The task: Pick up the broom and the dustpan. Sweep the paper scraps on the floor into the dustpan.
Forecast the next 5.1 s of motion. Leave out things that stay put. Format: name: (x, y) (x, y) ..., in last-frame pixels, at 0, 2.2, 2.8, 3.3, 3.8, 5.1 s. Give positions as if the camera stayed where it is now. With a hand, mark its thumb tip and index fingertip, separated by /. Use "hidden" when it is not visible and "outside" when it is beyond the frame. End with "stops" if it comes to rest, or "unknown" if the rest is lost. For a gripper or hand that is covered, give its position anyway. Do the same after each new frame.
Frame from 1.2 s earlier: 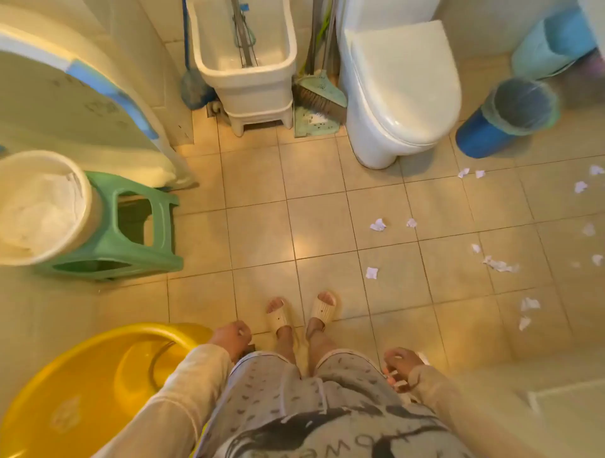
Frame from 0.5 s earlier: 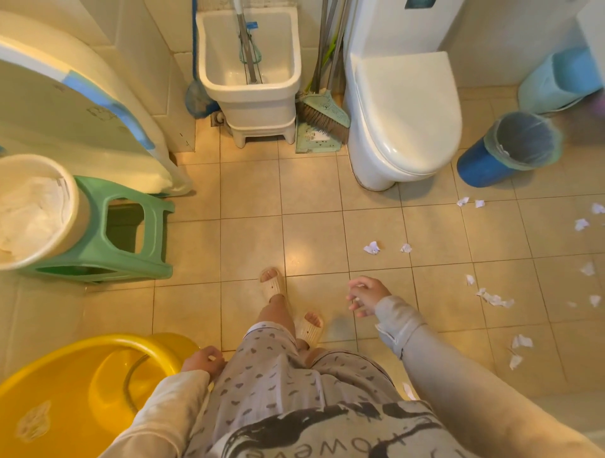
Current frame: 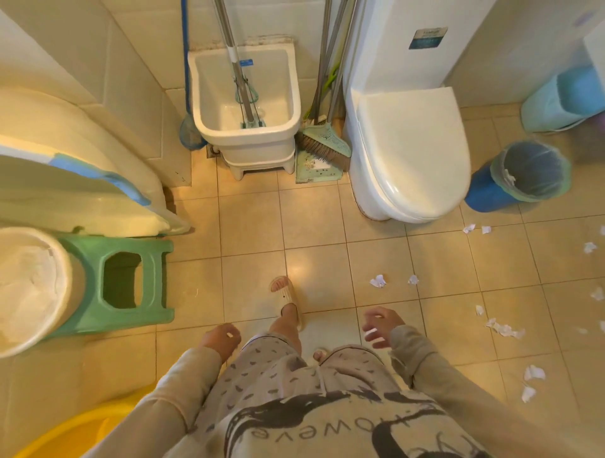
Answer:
green broom with metal handle: (336, 94) (336, 94) (372, 19) (370, 86) (354, 138) (337, 261)
green long-handled dustpan: (317, 166) (317, 166) (317, 166) (329, 30) (332, 46) (297, 132)
left hand: (236, 337)/(239, 341) outside outside outside outside (331, 105)/(340, 95)
right hand: (366, 317)/(363, 317) outside outside outside (369, 44)/(373, 43) (313, 203)/(308, 194)

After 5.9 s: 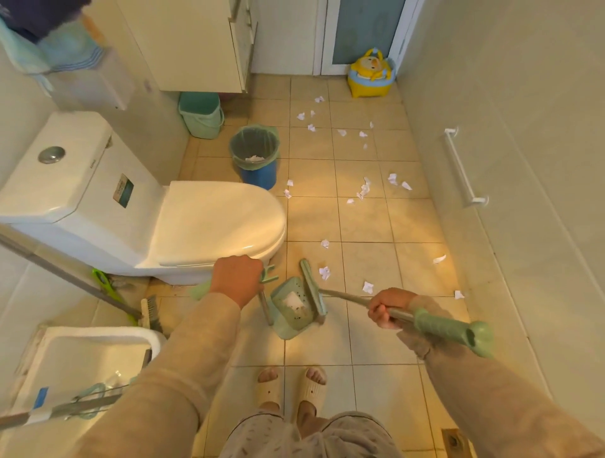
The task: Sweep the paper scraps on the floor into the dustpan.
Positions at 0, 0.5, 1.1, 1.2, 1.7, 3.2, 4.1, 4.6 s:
green broom with metal handle: (373, 303) (359, 313) (386, 331) (393, 326) (394, 339) (400, 247) (435, 271) (496, 298)
green long-handled dustpan: (291, 305) (297, 298) (297, 298) (301, 299) (316, 301) (325, 272) (337, 264) (391, 270)
left hand: (262, 279)/(252, 271) (263, 274)/(258, 272) (272, 257)/(263, 250) (279, 258)/(271, 250) (296, 261)/(297, 261) (304, 242)/(295, 240) (328, 229)/(324, 228) (401, 223)/(389, 216)
right hand: (372, 309)/(373, 307) (360, 338)/(363, 336) (398, 364)/(396, 350) (401, 358)/(400, 353) (396, 370)/(391, 371) (405, 266)/(409, 268) (443, 294)/(457, 288) (491, 324)/(500, 319)

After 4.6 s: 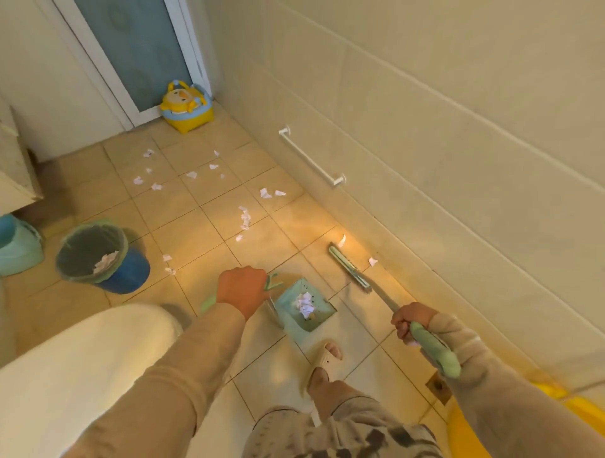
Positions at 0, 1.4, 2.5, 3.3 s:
green broom with metal handle: (389, 302) (406, 245) (368, 225) (357, 220)
green long-handled dustpan: (302, 308) (318, 225) (303, 229) (288, 229)
left hand: (273, 287)/(258, 284) (295, 203)/(290, 200) (272, 209)/(262, 207) (253, 214)/(246, 215)
right hand: (399, 326)/(402, 324) (409, 266)/(411, 263) (368, 238)/(369, 236) (367, 239)/(373, 232)

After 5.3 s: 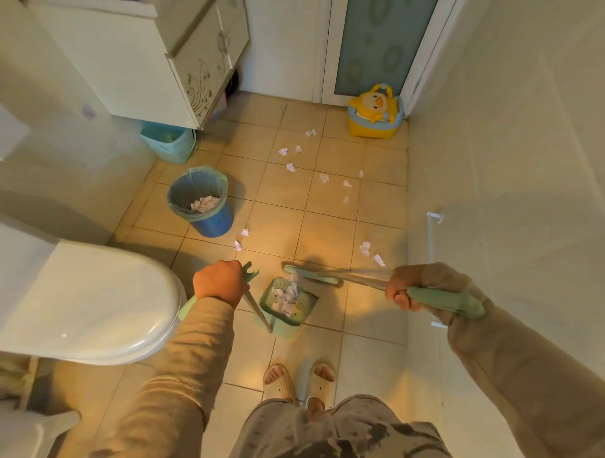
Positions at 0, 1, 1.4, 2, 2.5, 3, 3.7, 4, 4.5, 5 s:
green broom with metal handle: (371, 282) (347, 291) (324, 240) (295, 173) (281, 195) (311, 209) (323, 238) (340, 219) (372, 200) (383, 227)
green long-handled dustpan: (285, 305) (268, 305) (263, 288) (262, 243) (249, 237) (248, 244) (253, 250) (261, 243) (295, 201) (313, 198)
left hand: (247, 281)/(232, 272) (239, 275)/(230, 266) (214, 278)/(197, 278) (226, 261)/(210, 265) (209, 252)/(193, 256) (204, 249)/(188, 253) (210, 253)/(198, 255) (221, 252)/(204, 257) (265, 203)/(252, 202) (284, 173)/(276, 168)
right hand: (388, 289)/(392, 288) (366, 309)/(368, 306) (341, 250)/(341, 246) (308, 181)/(312, 177) (290, 202)/(294, 208) (335, 208)/(337, 210) (342, 240)/(344, 249) (365, 230)/(365, 223) (381, 213)/(381, 210) (383, 256)/(384, 249)

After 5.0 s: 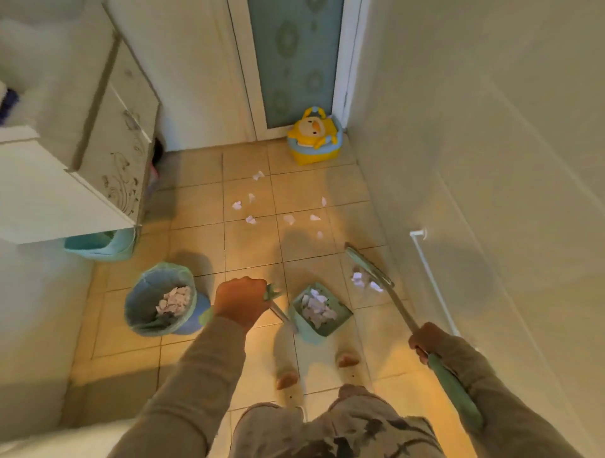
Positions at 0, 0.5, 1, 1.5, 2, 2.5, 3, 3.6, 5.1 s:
green broom with metal handle: (405, 314) (427, 318) (430, 345) (397, 347) (406, 367) (404, 339) (437, 280) (424, 213) (405, 181)
green long-handled dustpan: (318, 312) (326, 304) (329, 303) (323, 305) (314, 304) (314, 294) (350, 256) (346, 217) (329, 196)
crumpled white paper scrap: (357, 280) (357, 280) (339, 286) hidden hidden hidden hidden hidden hidden
crumpled white paper scrap: (375, 286) (375, 286) (349, 298) (341, 298) (327, 300) (327, 287) (360, 245) hidden hidden
left hand: (273, 294)/(260, 288) (293, 280)/(284, 269) (296, 274)/(285, 262) (293, 275)/(284, 262) (291, 271)/(282, 261) (276, 269)/(264, 261) (302, 239)/(290, 239) (305, 209)/(293, 213) (298, 184)/(291, 184)
right hand: (419, 349)/(421, 347) (430, 339)/(433, 339) (446, 373)/(454, 373) (401, 374)/(402, 379) (418, 410)/(429, 409) (409, 372)/(419, 374) (453, 307)/(465, 302) (437, 232)/(445, 226) (428, 189)/(431, 180)

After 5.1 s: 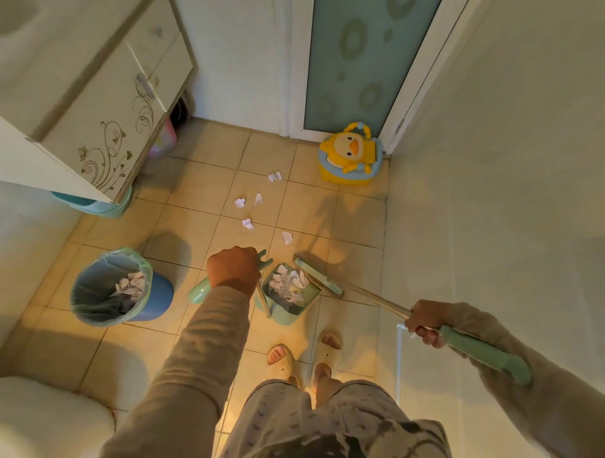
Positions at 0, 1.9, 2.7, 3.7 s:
green broom with metal handle: (392, 307) (347, 191) (349, 202) (299, 123)
green long-handled dustpan: (286, 293) (286, 233) (274, 243) (276, 174)
left hand: (254, 265)/(247, 259) (248, 233)/(240, 235) (238, 236)/(230, 237) (244, 188)/(233, 196)
right hand: (416, 331)/(422, 328) (362, 202)/(365, 200) (373, 209)/(375, 200) (313, 129)/(313, 124)

